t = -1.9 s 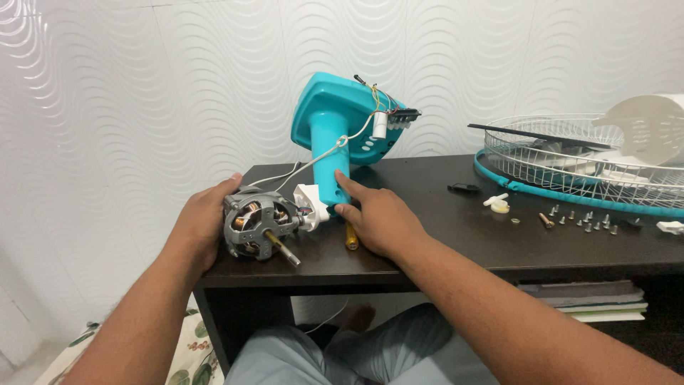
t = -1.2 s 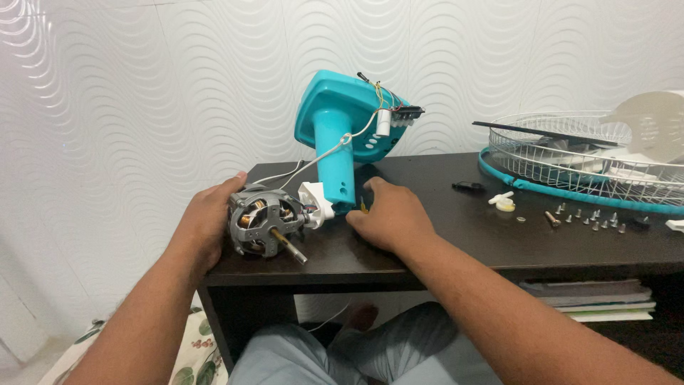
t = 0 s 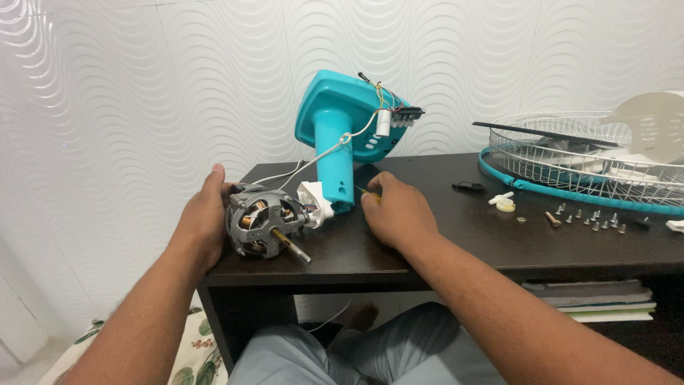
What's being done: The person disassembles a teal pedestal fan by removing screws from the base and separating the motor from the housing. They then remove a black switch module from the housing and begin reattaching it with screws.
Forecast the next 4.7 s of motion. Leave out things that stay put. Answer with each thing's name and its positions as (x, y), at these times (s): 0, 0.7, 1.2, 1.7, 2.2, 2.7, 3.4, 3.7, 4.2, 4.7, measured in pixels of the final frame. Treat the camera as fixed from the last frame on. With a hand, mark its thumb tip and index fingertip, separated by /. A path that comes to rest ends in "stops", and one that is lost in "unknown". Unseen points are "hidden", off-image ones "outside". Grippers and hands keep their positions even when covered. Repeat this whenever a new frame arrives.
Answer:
teal fan base housing: (341, 128) (341, 128) (341, 128) (341, 128) (341, 128) (365, 123) (378, 125) (388, 124) (396, 122) (407, 123)
metal fan motor: (263, 222) (263, 223) (263, 221) (263, 221) (261, 216) (284, 212) (259, 216) (249, 209) (247, 208) (221, 216)
yellow-handled screwdriver: (375, 198) (367, 196) (363, 197) (358, 178) (356, 185) hidden hidden hidden hidden hidden
black switch module with white buttons: (407, 114) (407, 114) (407, 114) (407, 114) (407, 114) (428, 151) (442, 160) (458, 161) (456, 168) (464, 177)
white cylindrical capacitor: (384, 122) (384, 122) (384, 122) (384, 122) (384, 122) (410, 153) (431, 166) (444, 166) (439, 167) (449, 181)
left hand: (216, 168)/(252, 189) (199, 167)/(240, 190) (201, 168)/(234, 187) (208, 161)/(241, 185) (267, 204)/(226, 178) (301, 251)/(256, 149) (281, 256)/(225, 151) (268, 245)/(222, 153) (265, 253)/(221, 148) (243, 241)/(173, 162)
right hand: (368, 198)/(376, 187) (365, 201)/(370, 197) (368, 202)/(368, 197) (371, 201)/(358, 185) (361, 196)/(356, 195) (336, 165)/(355, 199) (331, 167)/(347, 192) (330, 172)/(351, 185) (336, 161)/(348, 173) (341, 157)/(345, 161)

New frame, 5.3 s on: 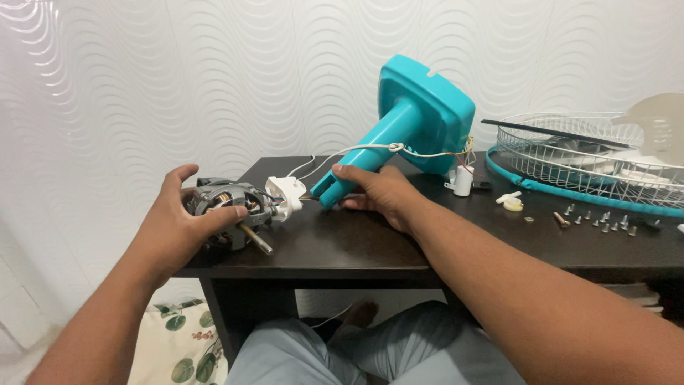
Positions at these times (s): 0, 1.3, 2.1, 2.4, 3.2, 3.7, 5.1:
teal fan base housing: (407, 122) (410, 122) (410, 122) (410, 122) (406, 119) (398, 129) (405, 145)
metal fan motor: (228, 211) (236, 208) (236, 208) (236, 208) (233, 202) (229, 200) (241, 191)
yellow-handled screwdriver: hidden hidden (369, 192) (379, 190) (488, 109) (466, 121) (476, 131)
black switch module with white buttons: (477, 182) (477, 182) (477, 182) (477, 182) (450, 180) hidden (476, 263)
white cylindrical capacitor: (463, 181) (463, 181) (463, 181) (463, 181) (462, 185) (459, 191) (445, 244)
left hand: (244, 212)/(189, 168) (178, 207)/(157, 191) (177, 195)/(178, 198) (173, 174)/(179, 192) (240, 208)/(201, 188) (232, 204)/(212, 187) (239, 192)/(212, 174)
right hand: (337, 168)/(342, 175) (390, 162)/(382, 184) (379, 218)/(359, 219) (399, 204)/(372, 210) (449, 148)/(471, 128) (437, 134)/(456, 118) (418, 165)/(441, 151)

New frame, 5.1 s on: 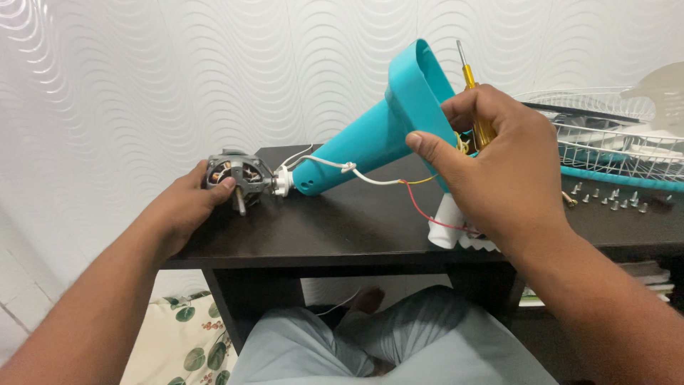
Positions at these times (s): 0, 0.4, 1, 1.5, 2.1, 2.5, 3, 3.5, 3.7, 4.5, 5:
teal fan base housing: (401, 120) (419, 100) (439, 122) (379, 120) (389, 127) stops
metal fan motor: (237, 179) (275, 161) stops
yellow-handled screwdriver: (474, 102) (450, 110) (397, 105) (378, 105) (391, 194) (411, 188) (473, 132) (497, 145) (499, 145) (504, 148) (481, 157)
black switch module with white buttons: (478, 240) (446, 262) (371, 216) (355, 241) (355, 242) (355, 236) (417, 182) (440, 173) (450, 169) (440, 166) (412, 178)
white cylindrical capacitor: (446, 221) (417, 237) (350, 190) (332, 204) (308, 222) (314, 224) (321, 221) (287, 222) stops
left hand: (235, 182)/(208, 164) (263, 163)/(235, 147) (332, 164)/(327, 163) (349, 187)/(347, 208) (319, 174)/(330, 204) (302, 162)/(327, 176) (292, 160)/(298, 173) (351, 173)/(342, 168) (437, 190)/(434, 177) (410, 215)/(417, 192) (384, 201)/(381, 192)
right hand: (414, 141)/(439, 125) (388, 150)/(415, 143) (339, 108)/(365, 109) (353, 101)/(349, 125) (359, 271)/(373, 220) (387, 240)/(386, 219) (441, 152)/(437, 137) (466, 151)/(462, 140) (469, 158)/(462, 145) (470, 155)/(467, 146) (447, 158)/(443, 158)

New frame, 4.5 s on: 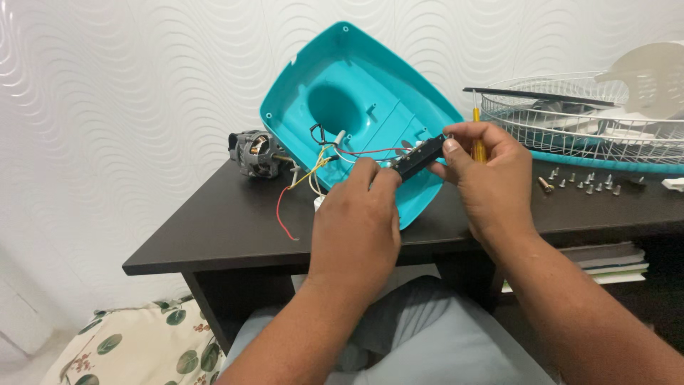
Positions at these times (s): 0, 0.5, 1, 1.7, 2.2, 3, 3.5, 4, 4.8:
yellow-handled screwdriver: (478, 137) (455, 147) (430, 102) (436, 192) hidden hidden hidden hidden hidden
black switch module with white buttons: (418, 157) (390, 171) (376, 152) (330, 158) (332, 168) (348, 174) (354, 178) (360, 184) (359, 187)
left hand: (390, 207)/(395, 184) (363, 195)/(358, 186) (383, 179)/(363, 141) (345, 165)/(334, 147) (343, 172)/(313, 150) (346, 179)/(337, 163) (338, 182)/(328, 156) (349, 187)/(332, 157) (341, 189)/(327, 159)
right hand: (445, 145)/(443, 136) (423, 149)/(419, 149) (398, 110)/(398, 115) (438, 205)/(447, 186) (393, 128)/(389, 138) (378, 165)/(374, 147) (381, 173)/(375, 153) (369, 186)/(368, 170) (377, 189)/(366, 160)

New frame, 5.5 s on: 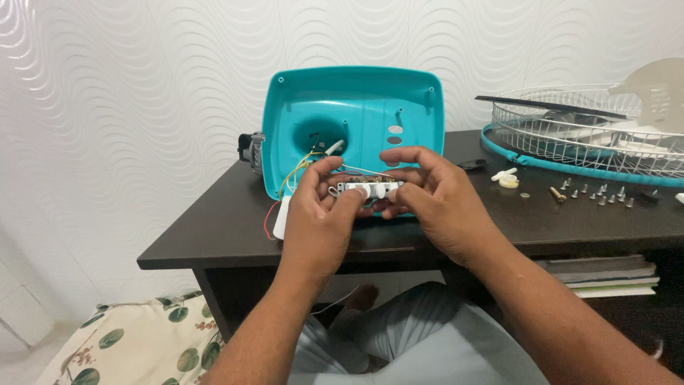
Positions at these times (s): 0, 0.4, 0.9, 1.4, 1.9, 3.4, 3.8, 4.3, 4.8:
teal fan base housing: (354, 137) (354, 137) (354, 137) (354, 137) (354, 137) (352, 120) (352, 118) (354, 118) (376, 134)
black switch module with white buttons: (369, 189) (373, 189) (371, 178) (402, 156) (394, 140) (386, 146) stops
left hand: (357, 188)/(342, 160) (351, 190)/(341, 161) (361, 193)/(333, 150) (398, 167)/(377, 123) (392, 150)/(397, 139) (388, 154)/(374, 148) (388, 152)/(373, 150) (393, 152)/(377, 147) (393, 157)/(366, 111)
right hand: (397, 190)/(382, 160) (392, 193)/(378, 166) (380, 198)/(380, 157) (391, 177)/(410, 156) (401, 154)/(402, 117) (416, 163)/(411, 150) (417, 168)/(409, 150) (420, 170)/(409, 149) (424, 172)/(412, 152)

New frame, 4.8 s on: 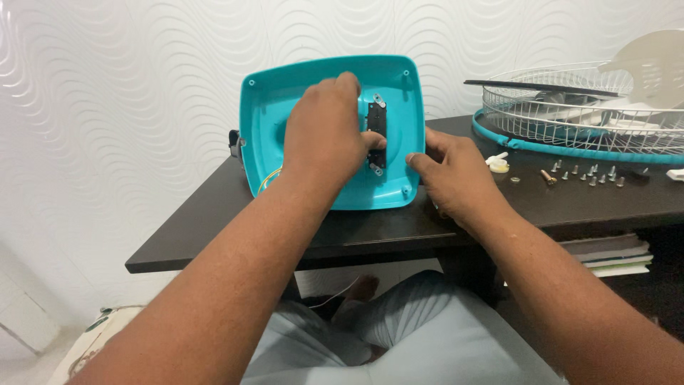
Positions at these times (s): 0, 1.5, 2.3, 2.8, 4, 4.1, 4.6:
teal fan base housing: (361, 123) (352, 143) (367, 139) stops
black switch module with white buttons: (377, 134) (393, 138) (403, 138) stops
left hand: (380, 145)/(350, 100) (390, 128)/(371, 80) (402, 123)/(380, 70) (405, 125)/(385, 64) (408, 119)/(406, 51) stops
right hand: (411, 160)/(399, 140) (382, 172)/(417, 132) (421, 162)/(448, 136) (469, 161)/(508, 123) (651, 179)/(652, 177) (647, 181)/(648, 177) (632, 164)/(626, 154)

